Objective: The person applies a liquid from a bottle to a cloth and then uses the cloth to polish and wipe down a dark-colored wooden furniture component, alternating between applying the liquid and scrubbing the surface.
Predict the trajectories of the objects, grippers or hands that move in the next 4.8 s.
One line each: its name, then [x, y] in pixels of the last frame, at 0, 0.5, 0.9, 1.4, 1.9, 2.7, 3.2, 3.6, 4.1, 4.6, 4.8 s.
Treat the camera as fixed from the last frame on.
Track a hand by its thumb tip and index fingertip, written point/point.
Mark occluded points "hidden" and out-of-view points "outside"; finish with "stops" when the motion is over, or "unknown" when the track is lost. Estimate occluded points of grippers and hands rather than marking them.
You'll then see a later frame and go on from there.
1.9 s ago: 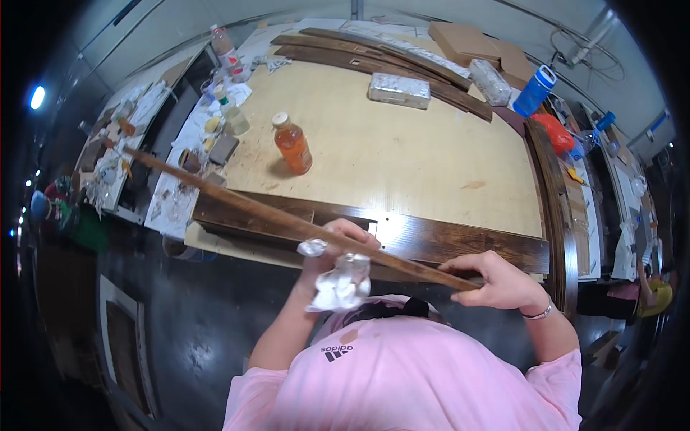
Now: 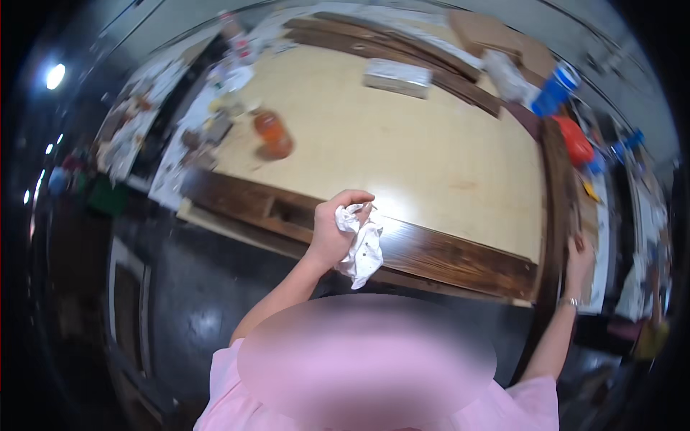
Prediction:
white cloth rag: [363, 246] [182, 223] [202, 198] [217, 165] [168, 197] [185, 206] [219, 253] [213, 249] [206, 245] [203, 245] [198, 240]
dark gray sanding block: [218, 129] [218, 129] [218, 129] [223, 130] [193, 171] [225, 163] [243, 159] stops
small folded gray sandpaper: hidden hidden hidden hidden hidden [189, 163] [194, 208] [201, 202] [225, 159] [224, 176] [303, 188]
left hand: [359, 210]/[360, 200] [174, 200]/[172, 195] [205, 184]/[201, 164] [221, 145]/[216, 137] [177, 174]/[179, 153] [186, 185]/[185, 177] [217, 247]/[219, 221] [214, 243]/[216, 213] [213, 234]/[212, 208] [210, 235]/[212, 209] [205, 232]/[208, 208]
right hand: [569, 236]/[575, 230] [537, 215]/[539, 209] [252, 182]/[255, 169] [224, 196]/[236, 191] [199, 180]/[180, 150] [184, 170]/[190, 160] [184, 201]/[177, 198] [190, 196]/[186, 193] [202, 167]/[208, 163] [209, 177]/[218, 173] [286, 186]/[299, 191]

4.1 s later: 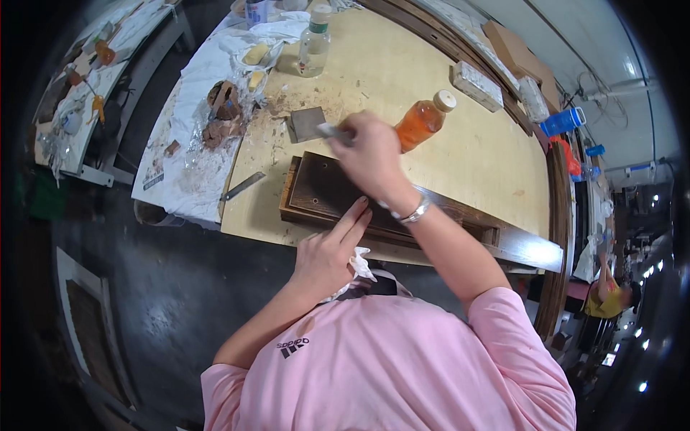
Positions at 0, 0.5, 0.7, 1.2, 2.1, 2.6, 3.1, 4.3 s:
white cloth rag: [358, 269] [348, 270] [341, 264] [335, 265] [401, 229] [389, 227] [387, 222] [383, 217]
small folded gray sandpaper: [332, 131] [322, 155] [453, 191] [501, 214] [512, 220] [513, 226] [557, 242] [552, 261]
left hand: [360, 251]/[368, 214] [348, 251]/[363, 215] [341, 249]/[362, 214] [338, 246]/[356, 208] [397, 240]/[420, 185] [389, 242]/[403, 183] [390, 239]/[396, 178] [390, 237]/[391, 175]
right hand: [327, 143]/[336, 137] [337, 161]/[352, 156] [453, 191]/[463, 197] [500, 216]/[505, 223] [522, 227]/[524, 230] [534, 234]/[535, 235] [558, 244]/[557, 248] [554, 269]/[557, 264]

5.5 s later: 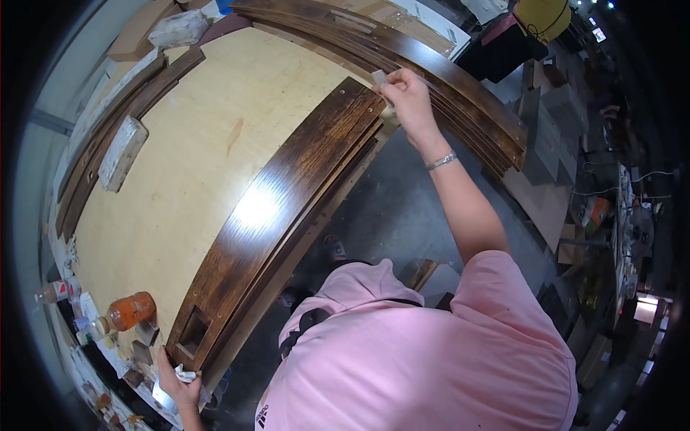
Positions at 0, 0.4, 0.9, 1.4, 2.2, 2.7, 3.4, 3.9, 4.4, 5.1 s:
white cloth rag: [185, 375] [183, 381] [184, 381] [184, 382] [176, 339] [185, 328] [184, 340] [181, 343] [175, 364] [281, 224]
small folded gray sandpaper: [381, 79] [382, 104] [390, 111] [327, 195] [193, 382] [177, 408] [230, 335] [236, 297] [340, 132] [295, 113]
left hand: [199, 372]/[159, 348] [195, 376]/[158, 352] [197, 375]/[158, 353] [196, 376]/[159, 354] [164, 346]/[168, 326] [160, 345]/[170, 327] [164, 349]/[170, 331] [165, 355]/[166, 342] [168, 362]/[164, 348] [250, 217]/[261, 185]
right hand: [379, 86]/[383, 81] [381, 115]/[388, 108] [387, 123]/[396, 119] [331, 201]/[328, 186] [204, 385]/[195, 384] [190, 410]/[182, 413] [231, 339]/[232, 338] [240, 307]/[241, 302] [343, 137]/[349, 127] [296, 119]/[302, 112]

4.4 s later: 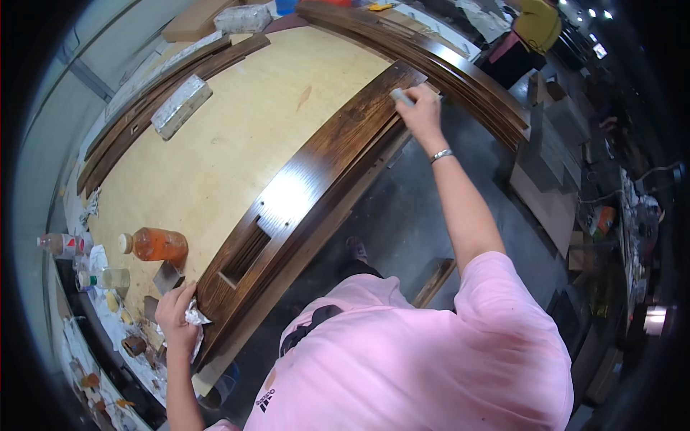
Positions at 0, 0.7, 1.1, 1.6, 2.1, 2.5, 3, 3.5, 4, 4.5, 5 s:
white cloth rag: [195, 321] [342, 171] [311, 159] [313, 160] [305, 160] [307, 162] [253, 170] [238, 183] stops
small folded gray sandpaper: [400, 97] [369, 77] [369, 75] [370, 74] [366, 73] [366, 74] [380, 69] [383, 62] [389, 59] [383, 59] [383, 63]
thin metal scraper blade: hidden hidden hidden hidden hidden hidden hidden [183, 370] [188, 353] [189, 353] [201, 366]
left hand: [192, 305]/[193, 285] [329, 145]/[341, 122] [332, 128]/[331, 126] [337, 134]/[334, 125] [333, 132]/[331, 125] [333, 131]/[329, 128] [245, 160]/[233, 151] [181, 370]/[178, 370] [192, 359]/[187, 359] [195, 359]/[189, 361] [209, 373]/[201, 379]
right hand: [403, 99]/[406, 94] [372, 80]/[374, 78] [373, 79]/[375, 78] [373, 78]/[375, 78] [369, 78]/[371, 78] [368, 78]/[372, 78] [380, 72]/[380, 69] [387, 63]/[384, 62] [388, 60]/[389, 60] [384, 59]/[383, 60] [384, 62]/[382, 63]

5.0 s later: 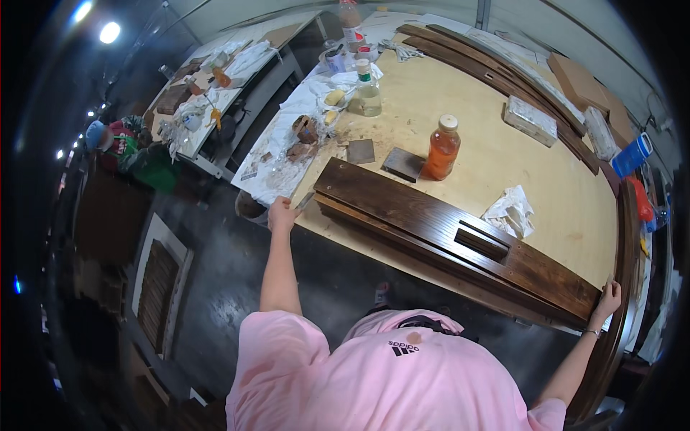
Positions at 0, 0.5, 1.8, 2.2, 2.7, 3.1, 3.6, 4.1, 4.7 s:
thin metal scraper blade: [303, 203] [263, 220] [565, 279] [568, 276] [564, 271] [562, 270] [561, 270] [557, 274] [299, 156]
left hand: [299, 212]/[288, 204] [267, 198]/[265, 194] [555, 273]/[563, 277] [560, 272]/[563, 272] [556, 268]/[562, 267] [555, 267]/[561, 265] [553, 266]/[560, 265] [549, 267]/[554, 264] [294, 168]/[294, 163]
right hand: [610, 282]/[608, 280] [604, 280]/[606, 280] [603, 276]/[602, 277] [603, 277]/[602, 278] [603, 276]/[603, 277] [603, 276]/[603, 277] [604, 275]/[603, 277] [602, 270]/[602, 272] [612, 279]/[612, 277]

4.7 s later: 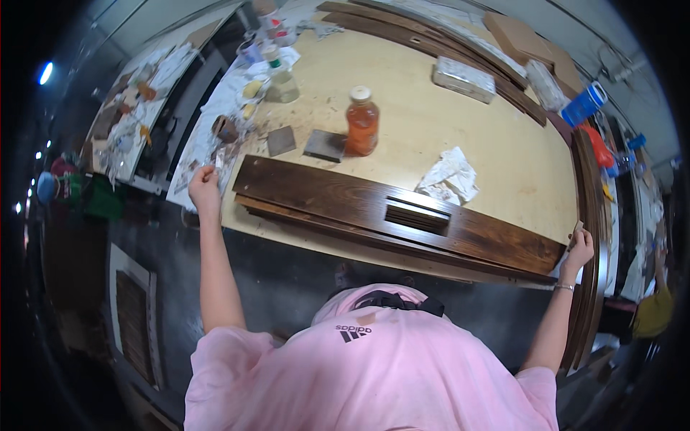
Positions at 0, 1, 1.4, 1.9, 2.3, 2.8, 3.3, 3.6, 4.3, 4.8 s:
white cloth rag: [448, 177] [448, 177] [448, 177] [451, 178] [418, 181] [349, 203] [341, 190] [354, 189] [309, 167] [428, 191]
plastic bottle of orange liquid: [362, 123] [362, 123] [362, 123] [362, 123] [362, 123] [357, 116] [377, 122] [409, 125] [413, 126] [421, 123]
small folded gray sandpaper: [578, 228] [264, 142] [259, 148] stops
thin metal scraper blade: [220, 159] [232, 196] [232, 196] [232, 196] [232, 196] [232, 196] [232, 196] [232, 196] hidden hidden
left hand: [217, 173]/[217, 168] [219, 217]/[220, 208] [216, 205]/[217, 196] [340, 196]/[349, 188] [402, 203]/[397, 154] [337, 207]/[345, 189] [323, 174]/[325, 147] [340, 174]/[345, 151] [288, 171]/[293, 151] [415, 202]/[435, 189]
right hand: [576, 228]/[575, 225] [264, 143]/[269, 142] [365, 147]/[366, 140] [476, 169]/[475, 165] [457, 173]/[440, 166] [350, 128]/[356, 98] [386, 139]/[370, 109] [416, 137]/[394, 120] [397, 130]/[419, 106] [555, 231]/[564, 226]

